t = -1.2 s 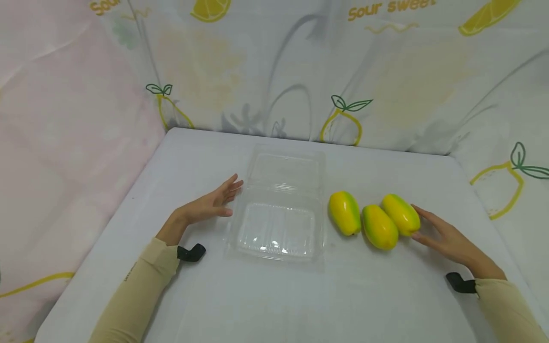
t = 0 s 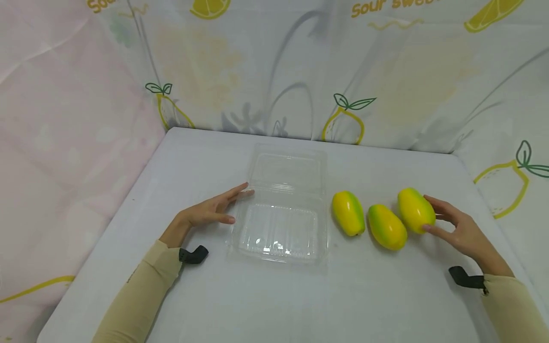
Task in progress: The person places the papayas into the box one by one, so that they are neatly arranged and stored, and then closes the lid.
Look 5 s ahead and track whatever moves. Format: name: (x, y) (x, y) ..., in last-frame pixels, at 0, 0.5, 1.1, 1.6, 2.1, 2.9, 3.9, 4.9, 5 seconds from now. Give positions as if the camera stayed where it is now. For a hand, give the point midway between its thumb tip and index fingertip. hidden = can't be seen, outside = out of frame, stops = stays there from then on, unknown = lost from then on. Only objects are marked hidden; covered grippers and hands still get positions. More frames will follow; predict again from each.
yellow-green papaya: (416, 211) (413, 206) (373, 213) (339, 227) (311, 227) (307, 231) stops
right hand: (420, 212) (416, 208) (379, 216) (342, 233) (311, 231) (304, 236) (382, 216) (383, 224) (383, 224)

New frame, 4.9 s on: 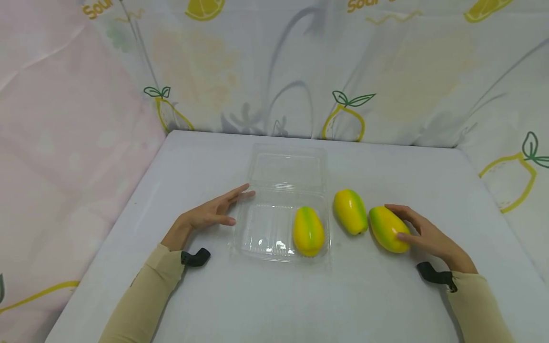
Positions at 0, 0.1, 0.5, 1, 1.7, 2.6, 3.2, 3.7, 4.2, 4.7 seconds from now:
yellow-green papaya: (389, 230) (390, 230) (392, 225) (393, 223) (352, 204) (286, 224) (278, 230) stops
right hand: (386, 221) (386, 222) (390, 218) (392, 217) (352, 199) (278, 220) (270, 228) (273, 227) (339, 201) (354, 200)

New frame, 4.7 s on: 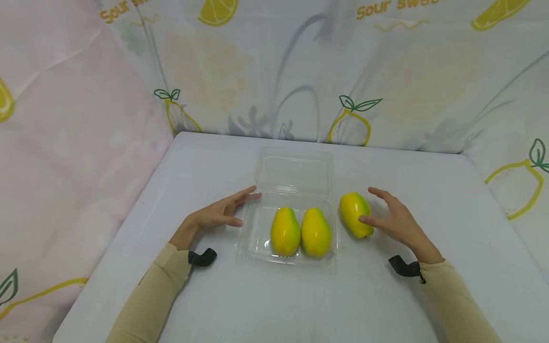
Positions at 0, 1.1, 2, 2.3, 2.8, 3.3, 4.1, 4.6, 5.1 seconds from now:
yellow-green papaya: (356, 214) (369, 216) (364, 217) (364, 217) (364, 216) (362, 210) (278, 208) (259, 222) (258, 218)
right hand: (360, 204) (365, 213) (365, 219) (366, 218) (365, 217) (365, 211) (278, 210) (253, 224) (254, 221)

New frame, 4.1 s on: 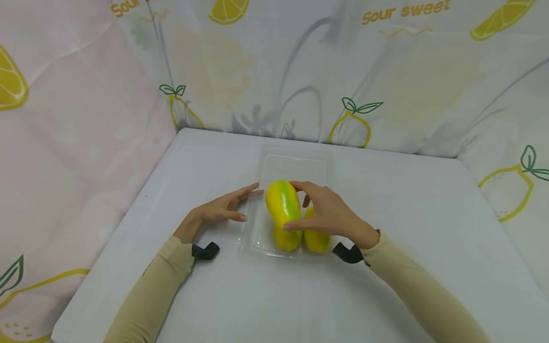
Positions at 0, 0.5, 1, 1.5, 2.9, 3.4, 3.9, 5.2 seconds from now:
yellow-green papaya: (283, 204) (263, 217) (261, 214) (264, 214) stops
right hand: (282, 206) (257, 219) (257, 217) (261, 217) (331, 198) (329, 204) (332, 201) (333, 198)

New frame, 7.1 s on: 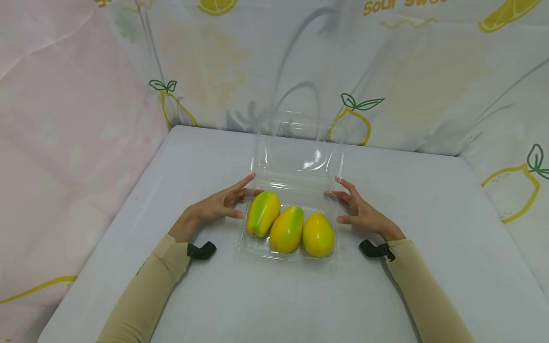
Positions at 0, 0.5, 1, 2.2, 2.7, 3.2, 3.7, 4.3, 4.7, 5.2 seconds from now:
clear plastic clamshell box: (291, 198) (291, 199) (291, 199) (291, 199) (292, 199) (291, 200) (291, 202) (291, 206) (291, 217) (290, 222)

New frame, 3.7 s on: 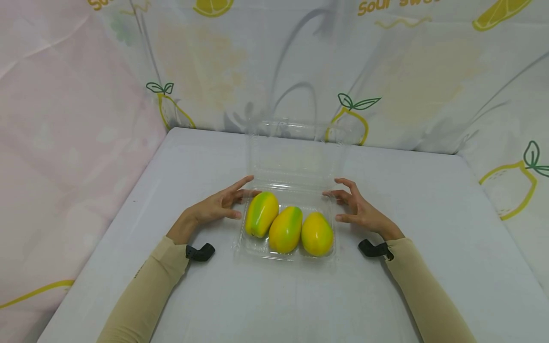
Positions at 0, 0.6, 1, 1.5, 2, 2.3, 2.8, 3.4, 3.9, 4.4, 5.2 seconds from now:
clear plastic clamshell box: (290, 202) (290, 206) (290, 217) stops
right hand: (331, 199) (330, 202) (331, 204) (331, 207) (331, 209) (332, 208) (332, 212) (333, 219) (334, 229) (331, 232) (329, 232)

